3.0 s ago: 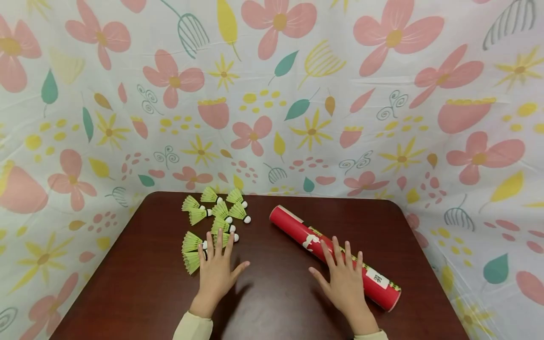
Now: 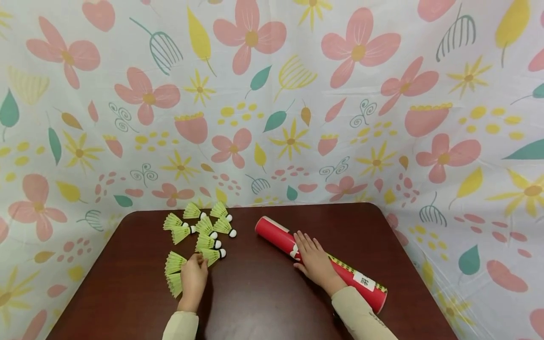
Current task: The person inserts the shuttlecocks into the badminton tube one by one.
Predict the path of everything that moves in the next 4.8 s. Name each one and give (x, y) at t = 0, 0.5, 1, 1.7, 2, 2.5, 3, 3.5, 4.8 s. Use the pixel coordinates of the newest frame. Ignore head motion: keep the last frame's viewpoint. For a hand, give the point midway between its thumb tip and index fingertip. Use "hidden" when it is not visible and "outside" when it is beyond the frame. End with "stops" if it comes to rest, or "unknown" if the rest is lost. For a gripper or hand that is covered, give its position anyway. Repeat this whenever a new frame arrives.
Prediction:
red badminton tube: (320, 263) (319, 263) (319, 261) (319, 258) (318, 257) (315, 257) (312, 257) (310, 256) (305, 255)
yellow-green shuttlecock: (212, 256) (213, 256) (210, 256) (211, 240) (214, 234) (223, 229) (235, 229) (236, 232) hidden
left hand: (214, 257) (215, 258) (210, 258) (211, 243) (213, 236) (221, 231) (237, 232) (243, 236) (240, 238)
right hand: (303, 250) (304, 250) (304, 250) (304, 251) (304, 251) (300, 253) (298, 253) (296, 254) (291, 254)

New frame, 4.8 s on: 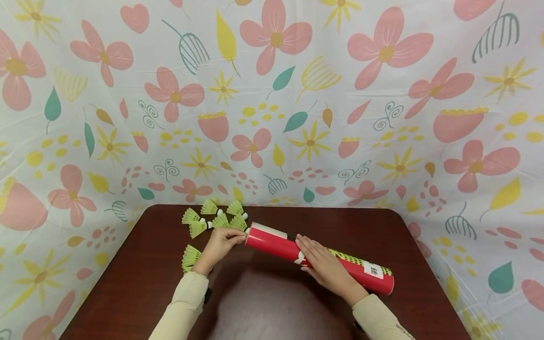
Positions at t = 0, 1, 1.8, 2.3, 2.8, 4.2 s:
yellow-green shuttlecock: (192, 274) (192, 274) (199, 271) (201, 269) (202, 266) (224, 230)
left hand: (255, 237) (192, 259) (197, 268) (201, 271) (200, 267) (223, 234)

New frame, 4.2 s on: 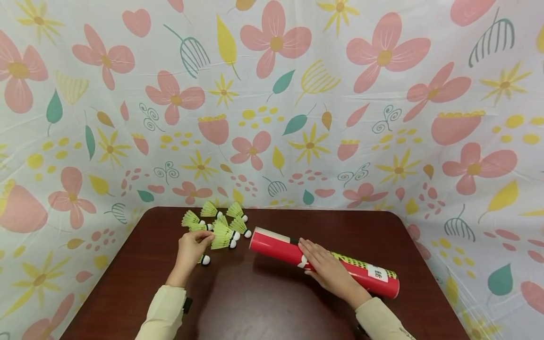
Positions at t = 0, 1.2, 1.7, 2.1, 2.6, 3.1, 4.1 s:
yellow-green shuttlecock: (224, 232) (248, 236) (247, 240) (247, 241) hidden hidden hidden
left hand: (223, 236) (254, 240) (256, 242) (256, 242) (258, 243) (248, 248) (195, 243)

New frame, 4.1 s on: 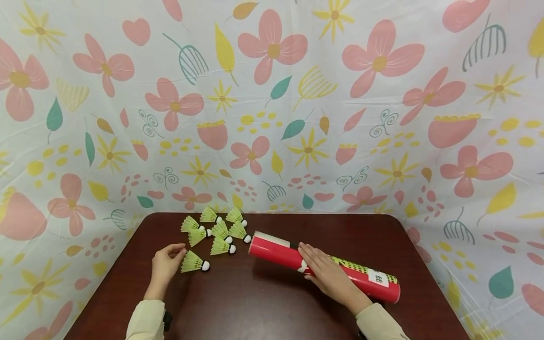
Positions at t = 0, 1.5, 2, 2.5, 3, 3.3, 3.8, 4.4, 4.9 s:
yellow-green shuttlecock: (195, 263) (198, 260) (205, 250) (220, 241) (232, 239) (240, 239) (243, 242) (244, 244) hidden
left hand: (194, 248) (197, 260) (203, 250) (217, 242) (232, 241) (241, 243) (247, 246) stops

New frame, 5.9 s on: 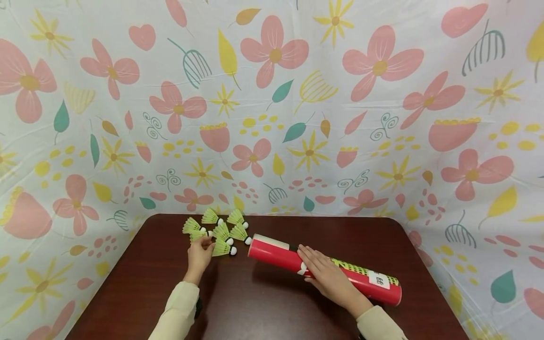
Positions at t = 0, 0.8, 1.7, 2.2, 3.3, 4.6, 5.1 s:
yellow-green shuttlecock: (224, 248) (224, 250) (225, 247) (226, 243) (243, 246) hidden hidden
left hand: (222, 241) (225, 250) (224, 249) (224, 245) (247, 248) (257, 252) (244, 242)

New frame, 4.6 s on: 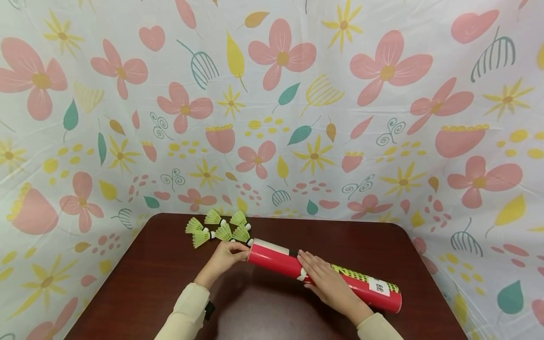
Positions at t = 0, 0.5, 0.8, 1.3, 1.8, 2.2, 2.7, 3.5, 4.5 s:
yellow-green shuttlecock: (242, 235) (242, 235) (242, 235) (245, 237) (247, 240) (246, 240) (242, 238) (247, 242) (251, 248)
left hand: (259, 254) (246, 243) (244, 230) (247, 231) (248, 241) (246, 241) (240, 239) (246, 244) (258, 250)

